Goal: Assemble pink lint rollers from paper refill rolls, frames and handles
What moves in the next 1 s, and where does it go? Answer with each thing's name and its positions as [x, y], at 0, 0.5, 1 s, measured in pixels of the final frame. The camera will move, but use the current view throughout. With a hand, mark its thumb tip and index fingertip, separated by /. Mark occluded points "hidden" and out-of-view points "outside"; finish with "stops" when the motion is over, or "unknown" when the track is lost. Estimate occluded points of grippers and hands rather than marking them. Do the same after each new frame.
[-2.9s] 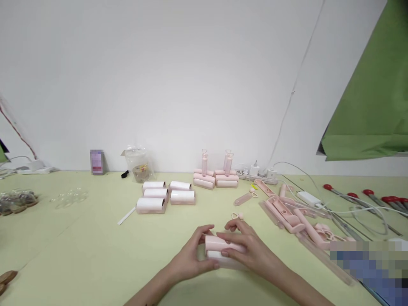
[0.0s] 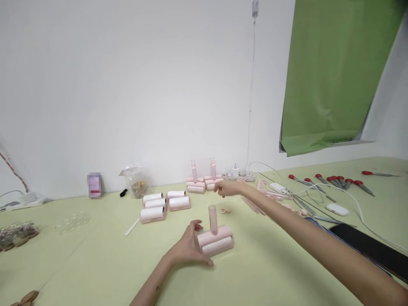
pink heart-shaped handle cap: [225, 211] [220, 193] [212, 207]
left hand: [210, 257]/[201, 224] [224, 210]/[217, 221] [221, 222]/[219, 221]
right hand: [214, 197]/[213, 195] [220, 187]/[211, 195] [210, 209]/[205, 210]

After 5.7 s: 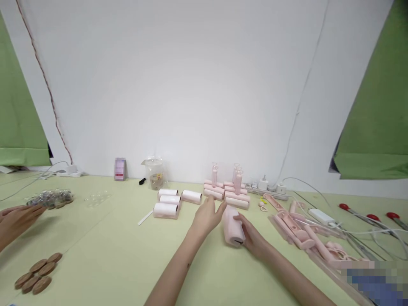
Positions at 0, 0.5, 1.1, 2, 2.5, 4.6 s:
white paper refill roll: [235, 228] [242, 236] [245, 234] [252, 230] [248, 229] [214, 202]
translucent pink roller cover: [229, 228] [238, 221] [213, 222] [220, 241] stops
pink roll end plug: hidden hidden [237, 228] [242, 219] [235, 207] hidden
left hand: [227, 202]/[219, 201] [238, 206]/[232, 207] [209, 222]/[199, 206] [247, 224]/[245, 212] [232, 204]/[240, 204] [210, 187]/[220, 193]
right hand: [233, 214]/[228, 216] [240, 217]/[231, 218] [242, 221]/[236, 219] [246, 218]/[246, 217] [239, 216]/[232, 217] [218, 210]/[212, 200]

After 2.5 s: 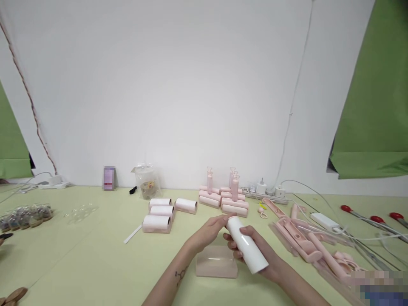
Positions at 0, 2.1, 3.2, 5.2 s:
white paper refill roll: [247, 245] [209, 214] [206, 212] [222, 305]
pink roll end plug: hidden [208, 230] [206, 232] outside
pink roller frame: [300, 239] [300, 239] [290, 240] hidden
left hand: [228, 216]/[238, 215] [203, 197]/[215, 203] [204, 192]/[211, 197] outside
right hand: [236, 229]/[229, 231] [212, 225]/[205, 213] [270, 215]/[271, 213] outside

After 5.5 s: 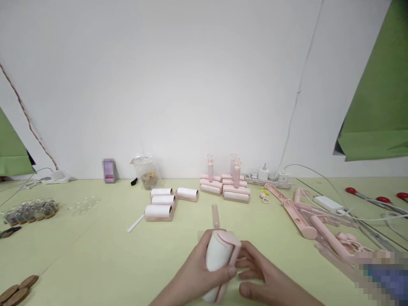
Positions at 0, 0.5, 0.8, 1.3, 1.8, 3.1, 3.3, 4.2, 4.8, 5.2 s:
white paper refill roll: [217, 262] [235, 261] [243, 275] [240, 278] [241, 277] [242, 280] [239, 279] [233, 264] [230, 266] [230, 273]
translucent pink roller cover: [204, 239] [237, 279] [244, 286] [242, 286] [242, 285] [246, 286] [243, 285] [234, 274] [231, 274] [230, 280]
pink roll end plug: [223, 239] [211, 250] hidden hidden hidden hidden hidden hidden hidden hidden
pink roller frame: [231, 259] [236, 244] [241, 258] [239, 263] [239, 263] [233, 268] [232, 267] [229, 253] [229, 256] [229, 262]
translucent pink handle: [215, 216] [215, 216] [215, 216] [215, 219] [237, 233] [244, 246] [239, 245] [229, 232] [229, 235] [230, 243]
left hand: [235, 275]/[228, 238] [228, 284]/[223, 244] [233, 293]/[225, 255] [230, 291]/[224, 256] [230, 291]/[222, 248] [239, 295]/[225, 265] [238, 292]/[225, 266] [224, 279]/[218, 248] [217, 279]/[215, 247] [213, 292]/[210, 236]
right hand: [238, 290]/[227, 253] [249, 251]/[236, 239] [251, 266]/[239, 260] [208, 203]/[212, 202] [237, 230]/[233, 218] [238, 238]/[247, 243] [237, 241]/[246, 244] [212, 218]/[225, 235] [239, 187]/[233, 188] [257, 196]/[257, 192]

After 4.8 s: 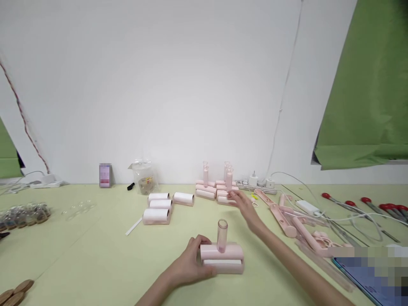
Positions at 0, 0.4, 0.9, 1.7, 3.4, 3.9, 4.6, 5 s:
translucent pink roller cover: [224, 269] [223, 275] [221, 272] [222, 272] hidden [225, 267] [222, 274] [219, 263]
pink heart-shaped handle cap: [254, 202] [253, 200] [234, 201] [221, 220] hidden [221, 221] stops
left hand: [212, 275]/[209, 247] [208, 287]/[205, 237] [238, 232]/[237, 228] [230, 238]/[225, 242] unknown
right hand: [231, 192]/[226, 192] [247, 200]/[247, 197] [227, 204]/[222, 201] [221, 223]/[221, 229] unknown

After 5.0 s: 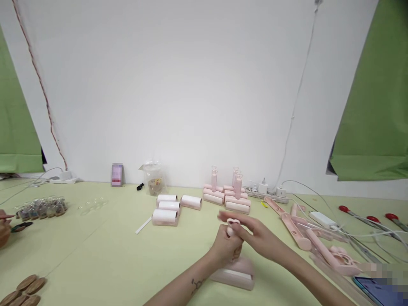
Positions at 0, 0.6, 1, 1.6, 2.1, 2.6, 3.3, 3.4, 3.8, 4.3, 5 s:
white paper refill roll: [231, 262] [226, 254] [237, 234] [212, 204] stops
translucent pink roller cover: [230, 269] [226, 260] [236, 239] [211, 209] stops
pink roller frame: [234, 253] [228, 245] [239, 227] [213, 199] stops
translucent pink handle: [234, 237] [235, 231] [245, 215] [213, 188] stops
pink heart-shaped handle cap: [233, 226] [237, 214] [247, 200] [213, 176] stops
white paper refill roll: [191, 201] [189, 200] [194, 205] [195, 240] [234, 238] [245, 241] [253, 249] [253, 253] [243, 270] [243, 280] [224, 247]
translucent pink roller cover: [191, 207] [188, 205] [193, 209] [195, 252] [229, 241] [233, 223] [218, 239] [217, 240] [223, 229] stops
pink roll end plug: hidden hidden hidden hidden hidden hidden [240, 237] [238, 238] [225, 246] [224, 246] [214, 241]
pink roll end plug: hidden hidden hidden hidden hidden hidden [246, 255] [244, 257] [233, 274] [233, 289] hidden
right hand: [235, 233]/[226, 226] [234, 255]/[232, 247] [247, 238]/[244, 229] [205, 217]/[207, 209] [239, 221]/[226, 225] [244, 225]/[236, 226] [248, 230]/[234, 228] [250, 230]/[236, 226] [235, 242]/[223, 250] [227, 248]/[220, 272] [238, 235]/[231, 230]

